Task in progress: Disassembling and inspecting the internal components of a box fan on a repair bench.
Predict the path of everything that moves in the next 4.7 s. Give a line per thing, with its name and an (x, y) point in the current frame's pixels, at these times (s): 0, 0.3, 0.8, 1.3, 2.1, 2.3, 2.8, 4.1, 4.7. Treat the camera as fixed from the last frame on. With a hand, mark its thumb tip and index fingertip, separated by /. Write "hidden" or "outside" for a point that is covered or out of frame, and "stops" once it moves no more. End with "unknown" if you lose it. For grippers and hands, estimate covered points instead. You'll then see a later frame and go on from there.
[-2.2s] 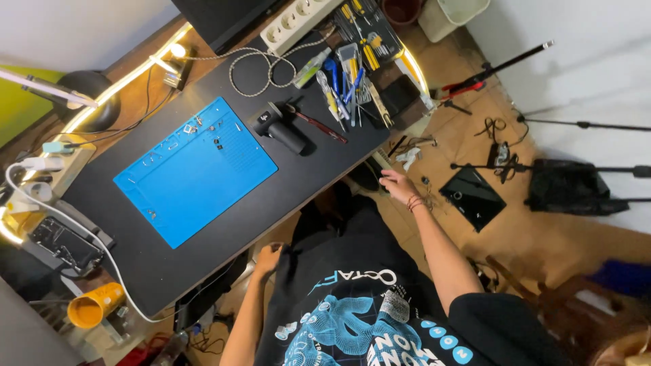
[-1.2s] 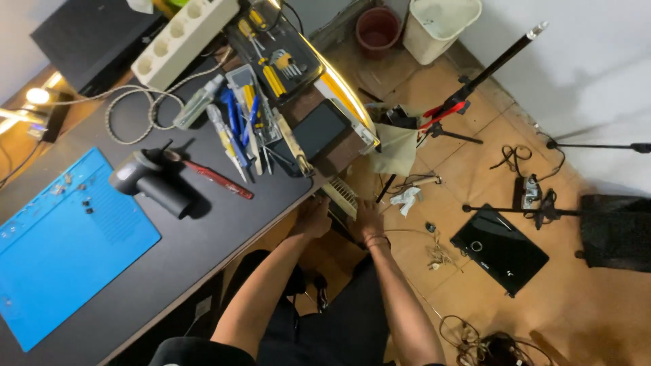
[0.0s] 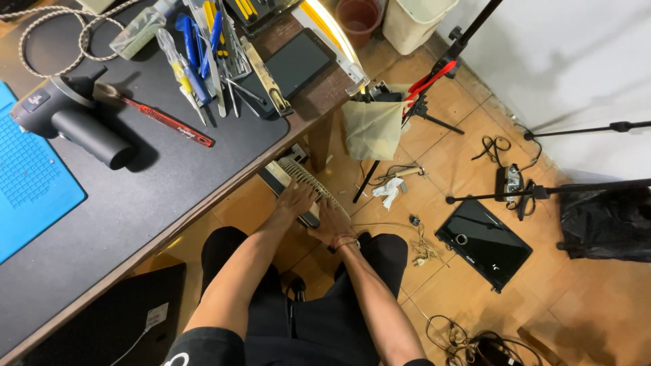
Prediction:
cream box fan: (303, 193) (308, 200) (333, 214) (332, 264) hidden hidden outside hidden outside
left hand: (313, 196)/(310, 195) (305, 217)/(314, 201) (356, 187)/(353, 202) (420, 330)/(358, 221) unknown
right hand: (304, 231)/(321, 206) (324, 226)/(328, 200) (387, 247)/(367, 210) (471, 266)/(403, 204) unknown

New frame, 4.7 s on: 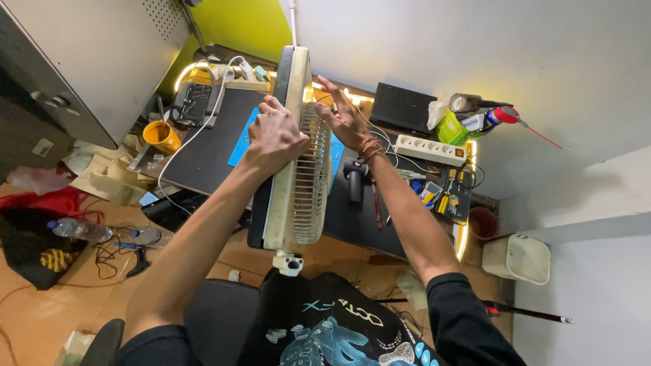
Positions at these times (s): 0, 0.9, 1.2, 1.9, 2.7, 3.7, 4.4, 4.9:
cream box fan: (293, 163) (245, 146) (249, 151) (274, 164) (279, 165) stops
black cordless electric screwdriver: (355, 178) hidden hidden hidden (366, 172) (396, 186) (397, 149) (395, 124)
left hand: (296, 137)/(266, 104) (205, 99)/(226, 83) (214, 86)/(250, 76) (289, 100)/(310, 104) (300, 105)/(313, 109) (306, 113)/(313, 113) (360, 141)/(371, 136) (386, 118)/(389, 107)
right hand: (314, 104)/(317, 74) (275, 81)/(281, 65) (292, 105)/(300, 108) (337, 129)/(341, 147) (362, 169)/(365, 152) (392, 168)/(411, 168) (393, 132)/(407, 142) (408, 98)/(417, 109)

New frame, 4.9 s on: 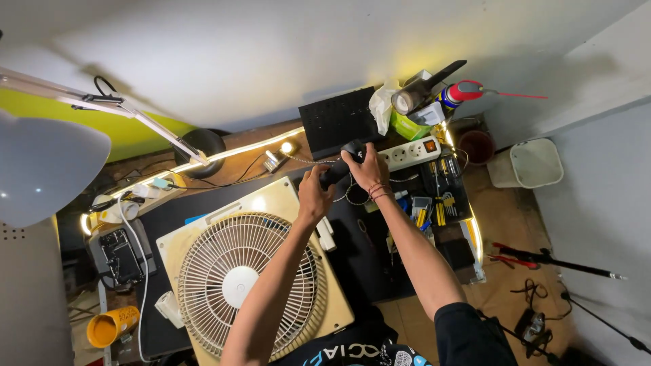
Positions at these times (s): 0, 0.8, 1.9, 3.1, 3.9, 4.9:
cream box fan: (252, 280) (252, 280) (259, 273) (264, 270) (267, 257) (260, 260)
black cordless electric screwdriver: (344, 163) (343, 138) stops
left hand: (331, 186)/(327, 168) (315, 174)/(317, 154) (154, 334)/(162, 327) (178, 313)/(161, 319) (186, 288)/(170, 291) (218, 288)/(199, 273)
right hand: (343, 153)/(360, 151) (336, 152)/(342, 128) (161, 322)/(155, 300) (321, 236)/(331, 235) (314, 246)/(334, 242) (349, 258)/(353, 253)

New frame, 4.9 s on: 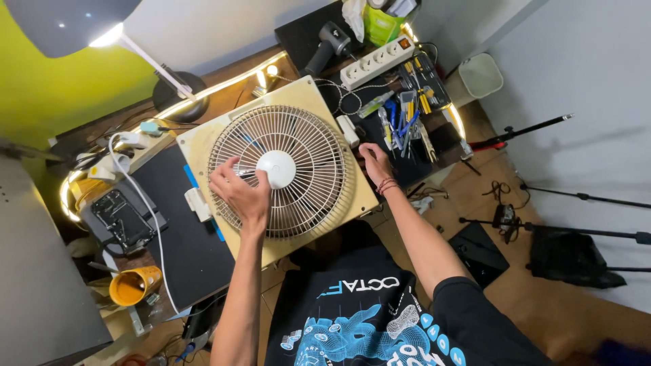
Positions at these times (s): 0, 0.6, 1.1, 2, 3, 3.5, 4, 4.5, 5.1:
cream box fan: (278, 171) (307, 153) (329, 131) (326, 134) (328, 133) (328, 132) (326, 131) (327, 129) (334, 122)
left hand: (257, 176)/(237, 160) (360, 141)/(355, 116) (373, 136)/(369, 116) (353, 131)/(359, 124) (358, 131)/(367, 127) (357, 126)/(365, 120) (354, 122)/(361, 117) (357, 120)/(365, 115) (376, 105)/(367, 87)
right hand: (362, 146)/(362, 144) (394, 120)/(388, 115) (377, 113)/(357, 104) (377, 139)/(362, 116) (376, 116)/(370, 119) (375, 122)/(364, 100) (369, 125)/(358, 106) (379, 118)/(371, 105) (384, 127)/(383, 126)

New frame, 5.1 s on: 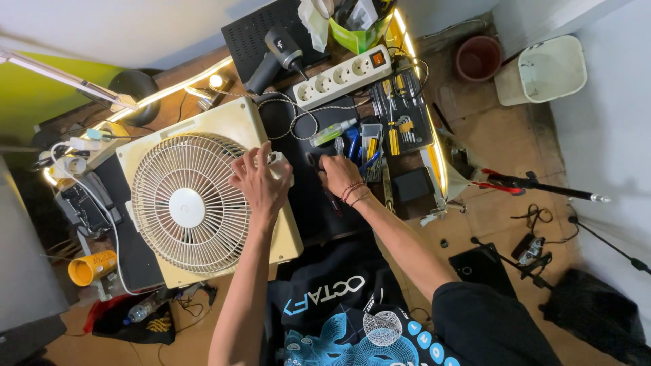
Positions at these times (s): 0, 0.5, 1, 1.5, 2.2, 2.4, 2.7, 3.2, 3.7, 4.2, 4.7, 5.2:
yellow and clear screwdriver: (340, 148) (338, 155) (337, 162) (318, 157) (319, 167) (319, 167) (318, 167) (312, 167) (313, 174) (313, 173) (313, 178) (308, 174)
left hand: (282, 167)/(269, 146) (287, 165)/(276, 151) (288, 165)/(276, 152) (286, 167)/(275, 152) (286, 165)/(276, 152) (286, 164)/(276, 152) (285, 165)/(275, 152) (284, 165)/(277, 152) (286, 168)/(278, 154) (292, 170)/(281, 159) stops
right hand: (321, 173)/(323, 169) (344, 153)/(334, 151) (342, 147)/(341, 143) (331, 150)/(325, 145) (318, 163)/(317, 164) (316, 164)/(315, 163) (314, 165)/(314, 163) (310, 167)/(304, 167) (307, 177)/(304, 173) (306, 158)/(327, 172) (308, 170)/(321, 181) (321, 166)/(312, 172)

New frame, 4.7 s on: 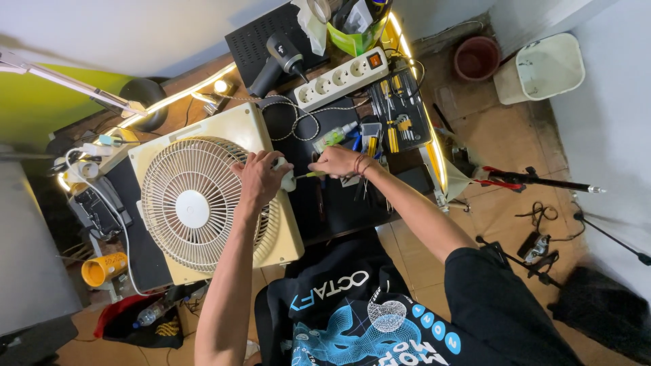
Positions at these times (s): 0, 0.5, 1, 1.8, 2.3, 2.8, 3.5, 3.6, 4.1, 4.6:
cream box fan: (213, 197) (210, 198) (208, 199) (206, 201) (205, 203) stops
right hand: (310, 167)/(323, 178) (322, 164)/(314, 169) (307, 172)/(320, 185) (309, 177)/(318, 183) (310, 170)/(315, 179) (318, 173)/(307, 168) (314, 176)/(309, 171) (313, 179)/(309, 173) (310, 180)/(311, 176) (306, 161)/(312, 176)

